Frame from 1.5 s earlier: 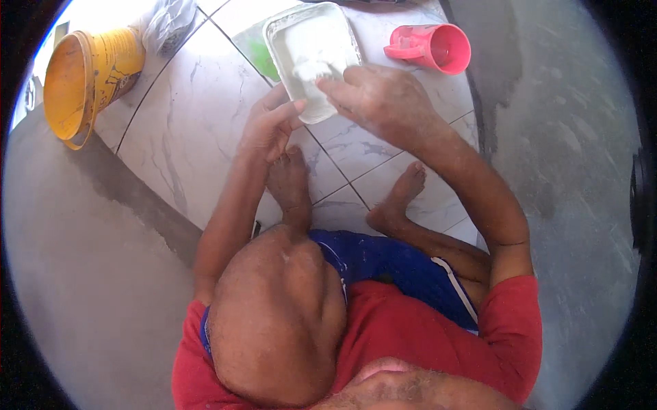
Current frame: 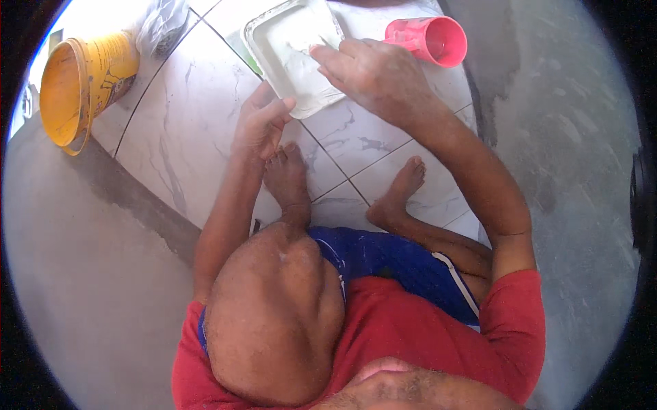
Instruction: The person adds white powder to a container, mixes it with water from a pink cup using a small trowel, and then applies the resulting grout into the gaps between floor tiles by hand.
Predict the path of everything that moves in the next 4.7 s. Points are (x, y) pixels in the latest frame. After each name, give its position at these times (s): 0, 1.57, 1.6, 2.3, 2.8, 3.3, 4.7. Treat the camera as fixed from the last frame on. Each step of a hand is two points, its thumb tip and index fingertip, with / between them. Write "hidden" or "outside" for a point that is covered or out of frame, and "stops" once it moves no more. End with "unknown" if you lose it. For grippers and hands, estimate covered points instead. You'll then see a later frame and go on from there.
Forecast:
white rectangular plastic container: (296, 55) (291, 53) (291, 53) (296, 54) (299, 54) (304, 58) (306, 64)
small trowel with wooden handle: (314, 49) (324, 72) (327, 69) (322, 83) (319, 98) (322, 101) (336, 101)
right hand: (332, 80)/(322, 60) (325, 82)/(332, 73) (329, 79)/(336, 68) (347, 105)/(328, 86) (341, 117)/(332, 102) (353, 111)/(346, 105) (354, 103)/(357, 96)

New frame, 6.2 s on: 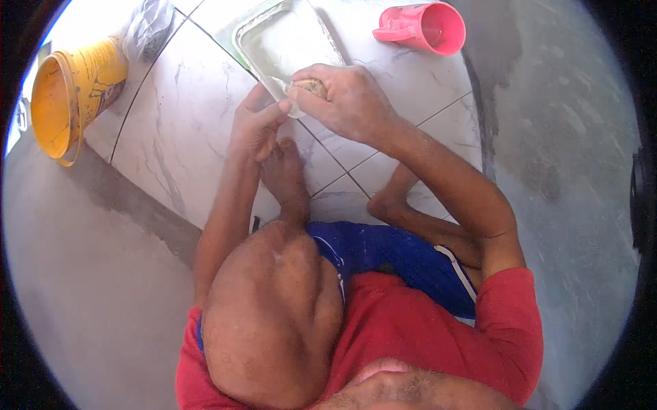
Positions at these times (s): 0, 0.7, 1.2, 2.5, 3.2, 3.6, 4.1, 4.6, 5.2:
white rectangular plastic container: (289, 51) (286, 48) (282, 50) (272, 51) (268, 46) (264, 51) (265, 49) (262, 46) (268, 47)
small trowel with wooden handle: (294, 87) (300, 70) (325, 44) (294, 36) (295, 36) (296, 48) (298, 43) (292, 77) (310, 53)
left hand: (287, 102)/(284, 77) (287, 97)/(282, 70) (284, 99)/(277, 71) (292, 100)/(279, 68) (289, 91)/(278, 67) (284, 95)/(272, 69) (284, 94)/(273, 67) (283, 91)/(268, 65) (283, 88)/(270, 65)
right hand: (298, 94)/(301, 83) (316, 76)/(321, 67) (325, 48)/(331, 36) (295, 60)/(299, 43) (305, 61)/(309, 43) (303, 71)/(306, 50) (310, 72)/(310, 50) (297, 94)/(301, 73) (309, 75)/(314, 56)

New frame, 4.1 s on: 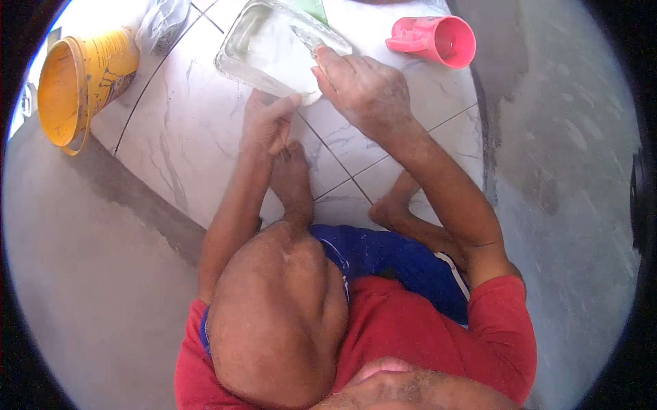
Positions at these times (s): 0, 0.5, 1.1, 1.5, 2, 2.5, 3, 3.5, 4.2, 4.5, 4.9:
white rectangular plastic container: (279, 51) (276, 48) (282, 49) (292, 48) (301, 53) (307, 59) (303, 66) (299, 67) (294, 74) (291, 69) (302, 67)
small trowel with wooden handle: (314, 48) (306, 81) (326, 58) (320, 62) (325, 99) (341, 92) (365, 64) (378, 60) (374, 82) (369, 65) (356, 77)
left hand: (296, 97)/(285, 69) (295, 94)/(280, 67) (295, 91)/(283, 67) (294, 91)/(288, 69) (292, 94)/(291, 72) (299, 100)/(298, 79) (292, 108)/(293, 84) (286, 114)/(287, 87) (275, 119)/(285, 94) (276, 113)/(282, 89) (288, 105)/(290, 86)
right hand: (324, 77)/(325, 56) (310, 98)/(315, 77) (323, 80)/(329, 62) (331, 82)/(330, 61) (341, 111)/(344, 99) (360, 100)/(359, 90) (367, 62)/(371, 62) (392, 51)/(397, 58) (413, 86)/(383, 79) (399, 83)/(383, 62) (369, 84)/(371, 68)

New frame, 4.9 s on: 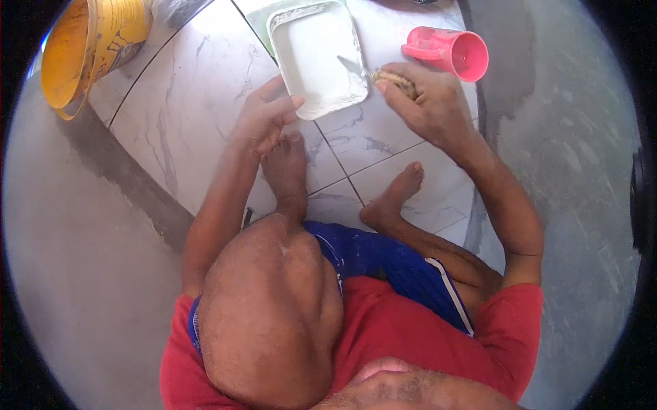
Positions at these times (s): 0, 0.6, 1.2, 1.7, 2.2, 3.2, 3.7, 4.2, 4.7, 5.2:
white rectangular plastic container: (317, 59) (317, 53) (317, 51) (314, 49) (310, 44) (309, 50) (305, 49) (319, 53) (315, 51) (322, 60)
small trowel with wooden handle: (375, 76) (371, 48) (363, 52) (367, 66) (376, 75) (359, 103) (385, 103) (349, 96) (345, 82) (352, 40)
left hand: (298, 95)/(302, 77) (301, 92)/(299, 72) (302, 90)/(301, 69) (302, 88)/(299, 66) (304, 88)/(297, 61) (297, 90)/(297, 68) (291, 90)/(291, 70) (309, 98)/(306, 71) (304, 96)/(305, 74) (309, 106)/(311, 81)
right hand: (387, 84)/(389, 70) (383, 62)/(386, 47) (375, 56)/(378, 39) (380, 79)/(381, 61) (386, 89)/(390, 72) (385, 125)/(374, 103) (402, 126)/(398, 102) (364, 113)/(366, 102) (352, 96)/(364, 92) (353, 52)/(366, 52)

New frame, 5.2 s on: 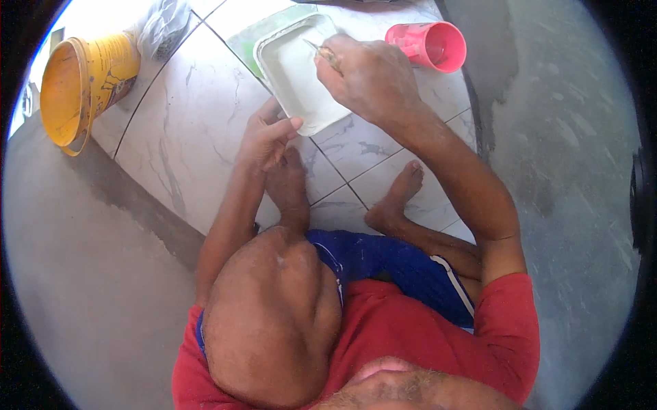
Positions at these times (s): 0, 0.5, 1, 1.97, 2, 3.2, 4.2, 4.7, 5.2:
white rectangular plastic container: (303, 74) (303, 76) (303, 78) (288, 68) (288, 69) (279, 62) (288, 57) (288, 61) (282, 59)
small trowel with wooden handle: (322, 52) (290, 57) (294, 55) (288, 79) (287, 70) (298, 63) (311, 95) (300, 71) (307, 59)
left hand: (296, 121)/(296, 95) (297, 122)/(296, 93) (295, 125)/(295, 96) (283, 115)/(285, 92) (284, 117)/(285, 91) (286, 108)/(281, 83) (293, 102)/(290, 81) (296, 111)/(291, 82) (289, 106)/(284, 80)
right hand: (324, 64)/(338, 61) (315, 87)/(309, 71) (323, 79)/(311, 60) (317, 106)/(302, 83) (315, 98)/(303, 75) (301, 78)/(306, 60) (306, 89)/(310, 71) (303, 77)/(307, 58) (309, 79)/(315, 68)

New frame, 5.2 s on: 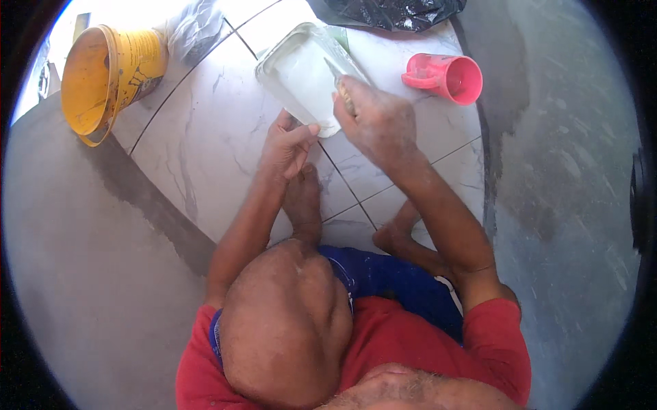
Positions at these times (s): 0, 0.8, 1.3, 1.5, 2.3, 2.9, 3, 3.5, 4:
white rectangular plastic container: (312, 78) (315, 78) (277, 77) (237, 113) hidden outside outside outside outside
small trowel with wooden handle: (340, 82) (312, 80) (335, 150) hidden hidden outside outside outside outside
left hand: (315, 125)/(311, 99) (317, 129)/(318, 105) (295, 171)/(286, 114) (333, 350)/(298, 209) unknown
right hand: (340, 102)/(346, 92) (325, 86)/(328, 81) (351, 168)/(358, 135) unknown

